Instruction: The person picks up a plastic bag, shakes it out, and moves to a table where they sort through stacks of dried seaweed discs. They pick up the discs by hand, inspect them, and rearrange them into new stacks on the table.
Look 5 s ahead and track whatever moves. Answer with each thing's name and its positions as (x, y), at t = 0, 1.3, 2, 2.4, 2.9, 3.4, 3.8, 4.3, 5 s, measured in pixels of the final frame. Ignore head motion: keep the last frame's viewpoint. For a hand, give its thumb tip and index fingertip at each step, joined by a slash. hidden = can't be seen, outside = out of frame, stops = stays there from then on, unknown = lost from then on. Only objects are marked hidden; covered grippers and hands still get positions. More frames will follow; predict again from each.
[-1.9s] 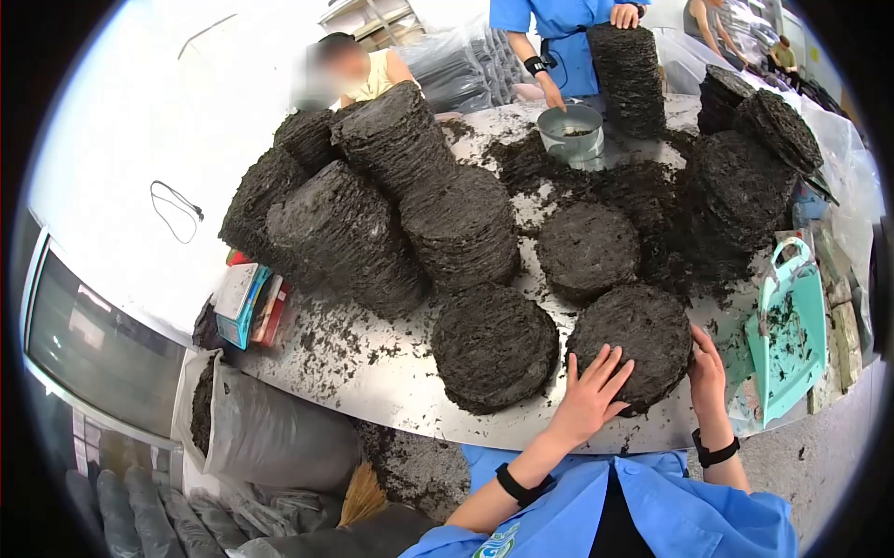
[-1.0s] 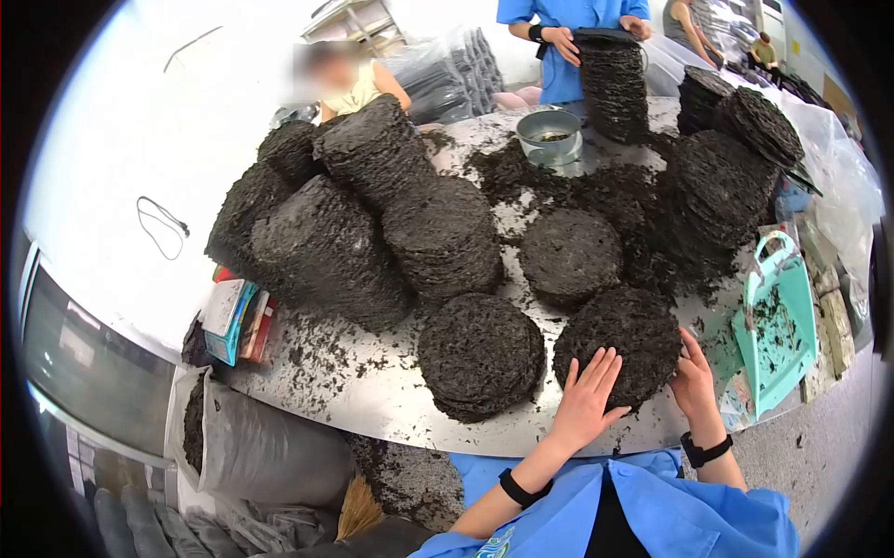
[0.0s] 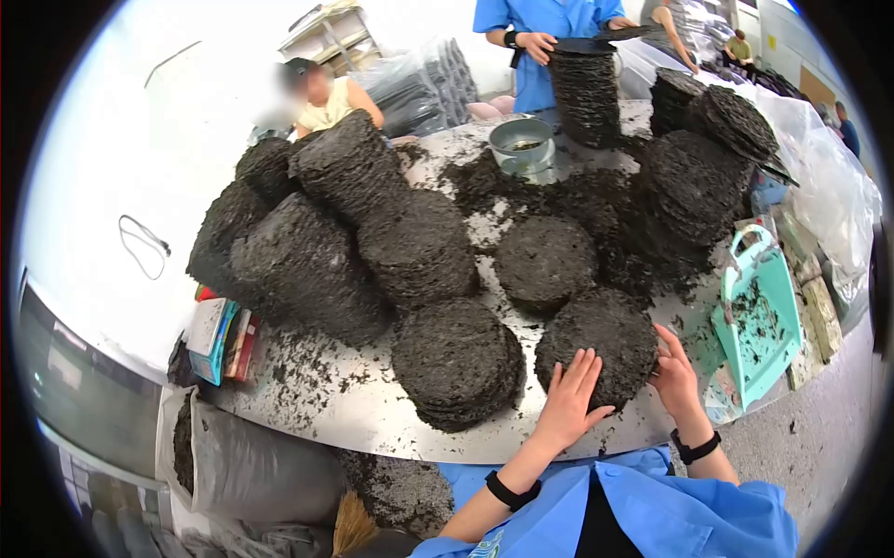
short stack of dried seaweed discs: (598, 352) (599, 350) (594, 358) (599, 354) (606, 341) (618, 345) (629, 350) (611, 349) (657, 348)
dried seaweed disc: hidden hidden hidden hidden hidden hidden hidden (615, 342) (450, 323)
left hand: (612, 407)/(599, 358) (465, 391)/(436, 365) (515, 391)/(478, 352) (603, 402)/(599, 366) (397, 360)/(403, 346) (628, 408)/(614, 353) (601, 391)/(593, 340) (616, 409)/(621, 366) (422, 349)/(383, 330)
right hand: (658, 361)/(657, 325) (652, 360)/(643, 344) (665, 355)/(663, 342) (650, 364)/(631, 356) (649, 376)/(631, 352) (647, 390)/(627, 354) (648, 374)/(632, 351) (647, 383)/(633, 359) (623, 371)/(627, 330)

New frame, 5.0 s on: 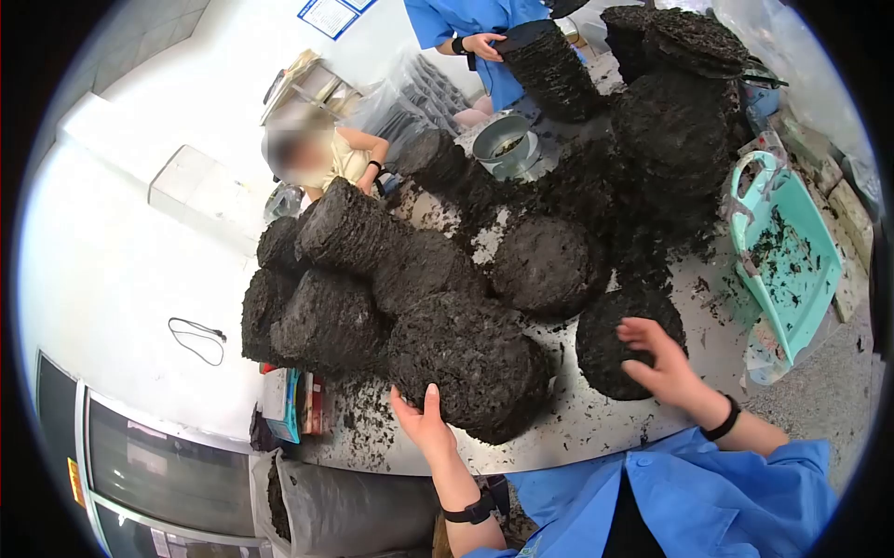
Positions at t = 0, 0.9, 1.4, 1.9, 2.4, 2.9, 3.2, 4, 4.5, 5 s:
short stack of dried seaweed discs: (629, 342) (629, 342) (629, 342) (629, 342) (629, 342) (629, 342) (629, 342) (630, 339) (644, 338) (640, 327)
dried seaweed disc: (458, 356) (596, 344) (592, 344) (604, 350) (605, 350) (601, 350) (588, 328) (478, 370) hidden hidden
left hand: (435, 386)/(403, 376) (565, 378)/(585, 353) (586, 397)/(593, 359) (588, 389)/(597, 356) (585, 390)/(594, 355) (582, 392)/(594, 356) (581, 391)/(581, 353) (644, 399)/(619, 352) (633, 398)/(628, 355) (424, 399)/(397, 388)
right hand: (631, 366)/(627, 322) (624, 354)/(622, 348) (623, 355)/(620, 348) (627, 344)/(623, 339) (618, 350)/(619, 344) (627, 354)/(620, 346) (653, 331)/(647, 318) (688, 326)/(685, 312) (680, 329)/(663, 329) (700, 340)/(678, 323)

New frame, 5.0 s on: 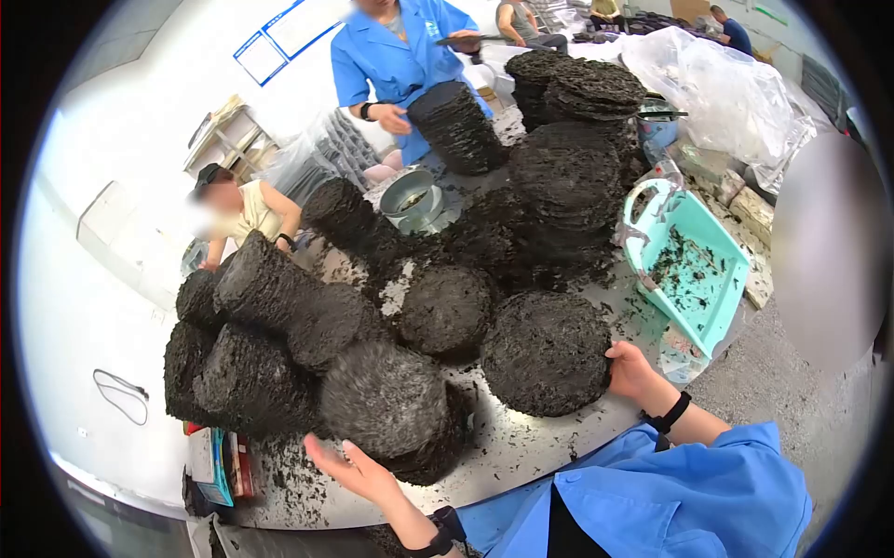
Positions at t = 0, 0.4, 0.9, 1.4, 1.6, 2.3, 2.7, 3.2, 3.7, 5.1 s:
short stack of dried seaweed discs: (548, 353) (542, 348) (576, 323) hidden hidden hidden hidden hidden hidden hidden
thick stack of dried seaweed discs: (416, 425) (416, 425) (416, 425) (416, 425) (416, 425) (416, 425) (416, 425) (416, 425) (432, 429) (479, 348)
dried seaweed disc: hidden hidden (576, 323) (519, 344) (536, 345) (345, 428) (360, 419) (384, 412) hidden hidden
left hand: (349, 439)/(322, 432) (560, 399)/(535, 361) (390, 420)/(392, 396) (462, 400)/(472, 373) (490, 398)/(490, 373) (345, 473)/(348, 451) (350, 468)/(355, 445) (347, 453)/(311, 453) (357, 472)/(372, 462) (461, 498)/(421, 480)
right hand: (607, 354)/(583, 343) (573, 380)/(557, 349) (622, 335)/(608, 329) (580, 344)/(566, 322) (592, 344)/(585, 317) (426, 415)/(425, 410) (436, 403)/(437, 402) (496, 360)/(480, 359) (474, 473)/(456, 431) (557, 363)/(528, 364)

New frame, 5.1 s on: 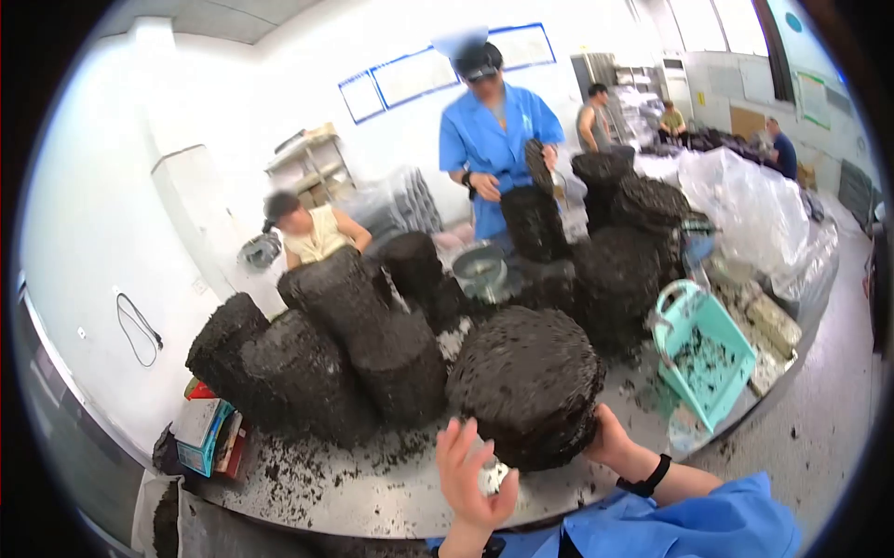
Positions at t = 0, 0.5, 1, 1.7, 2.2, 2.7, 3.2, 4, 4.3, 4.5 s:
thick stack of dried seaweed discs: (527, 386) hidden hidden (545, 259) stops
short stack of dried seaweed discs: (497, 360) (497, 360) (497, 360) (497, 360) (493, 355) (554, 324) (539, 390) (579, 393) (577, 387) (587, 393)

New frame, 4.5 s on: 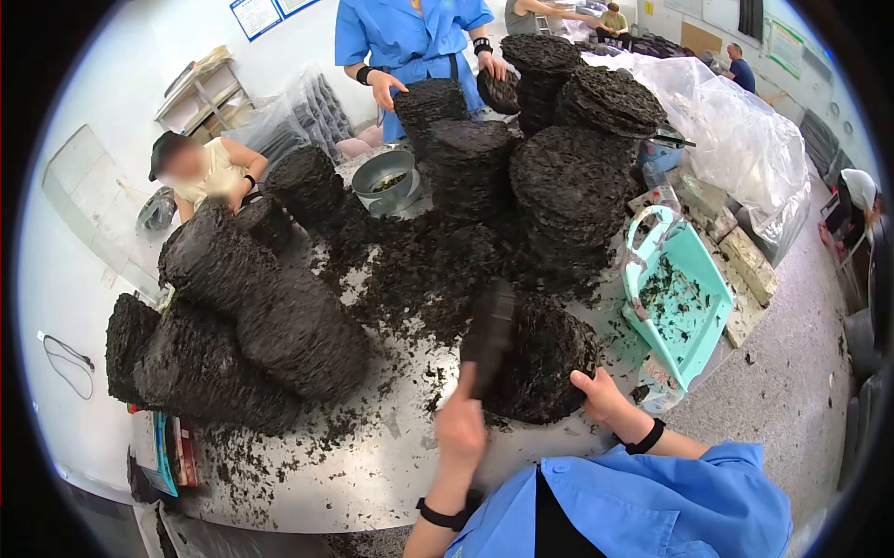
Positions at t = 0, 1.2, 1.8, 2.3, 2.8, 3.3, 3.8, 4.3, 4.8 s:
short stack of dried seaweed discs: (542, 360) (555, 357) (556, 358) (559, 361) (557, 360) (552, 365) (556, 358) (583, 339) hidden
dried seaweed disc: hidden hidden hidden hidden hidden hidden hidden (579, 339) (510, 351)
left hand: (471, 401)/(462, 378) (475, 398)/(481, 378) (566, 424)/(554, 377) (427, 396)/(389, 381) (554, 412)/(546, 369) (561, 417)/(530, 367) (562, 417)/(557, 369) (427, 384)/(421, 351) (480, 392)/(463, 367)
right hand: (573, 373)/(564, 361) (581, 381)/(575, 352) (601, 381)/(591, 351) (601, 372)/(591, 345) (590, 387)/(584, 350) (588, 383)/(578, 352) (588, 385)/(580, 348) (621, 350)/(611, 331) (572, 357)/(568, 327)

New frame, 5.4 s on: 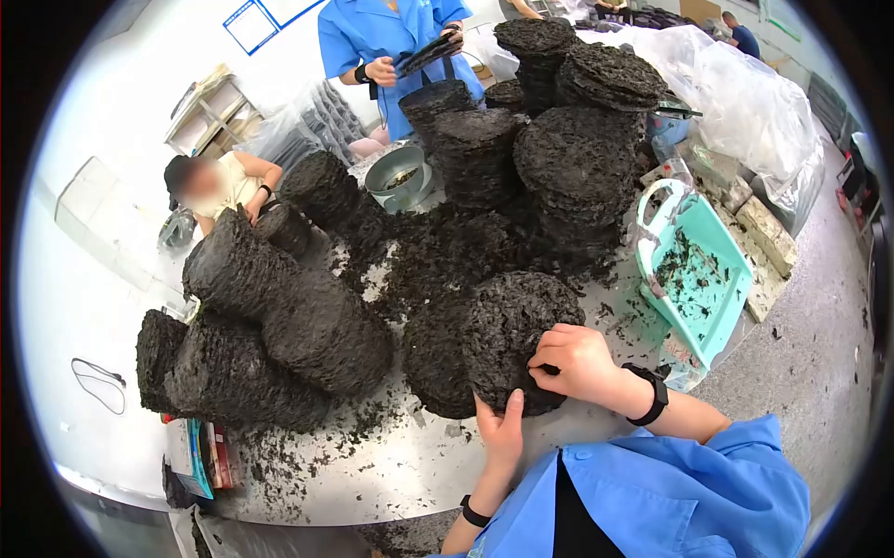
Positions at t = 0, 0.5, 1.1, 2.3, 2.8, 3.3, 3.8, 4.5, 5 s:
stack of dried seaweed discs: (439, 360) (439, 360) (439, 360) (439, 360) (439, 360) (439, 360) (439, 360) (462, 364) (477, 354)
dried seaweed disc: (522, 342) (485, 353) (495, 360) (464, 346) (451, 338) (366, 334) (457, 350) hidden hidden
left hand: (517, 391)/(493, 367) (466, 386)/(450, 371) (498, 392)/(467, 380) (443, 377)/(416, 364) (441, 382)/(407, 379) (372, 386)/(348, 380) (379, 395)/(375, 386) (449, 415)/(379, 363) (465, 399)/(407, 361)
right hand: (540, 369)/(538, 362) (686, 261)/(684, 242) (433, 349)/(432, 348) (598, 345)/(588, 317) (528, 357)/(515, 331) (525, 339)/(511, 317) (520, 303)/(518, 296) (520, 374)/(490, 285) (529, 364)/(514, 291)

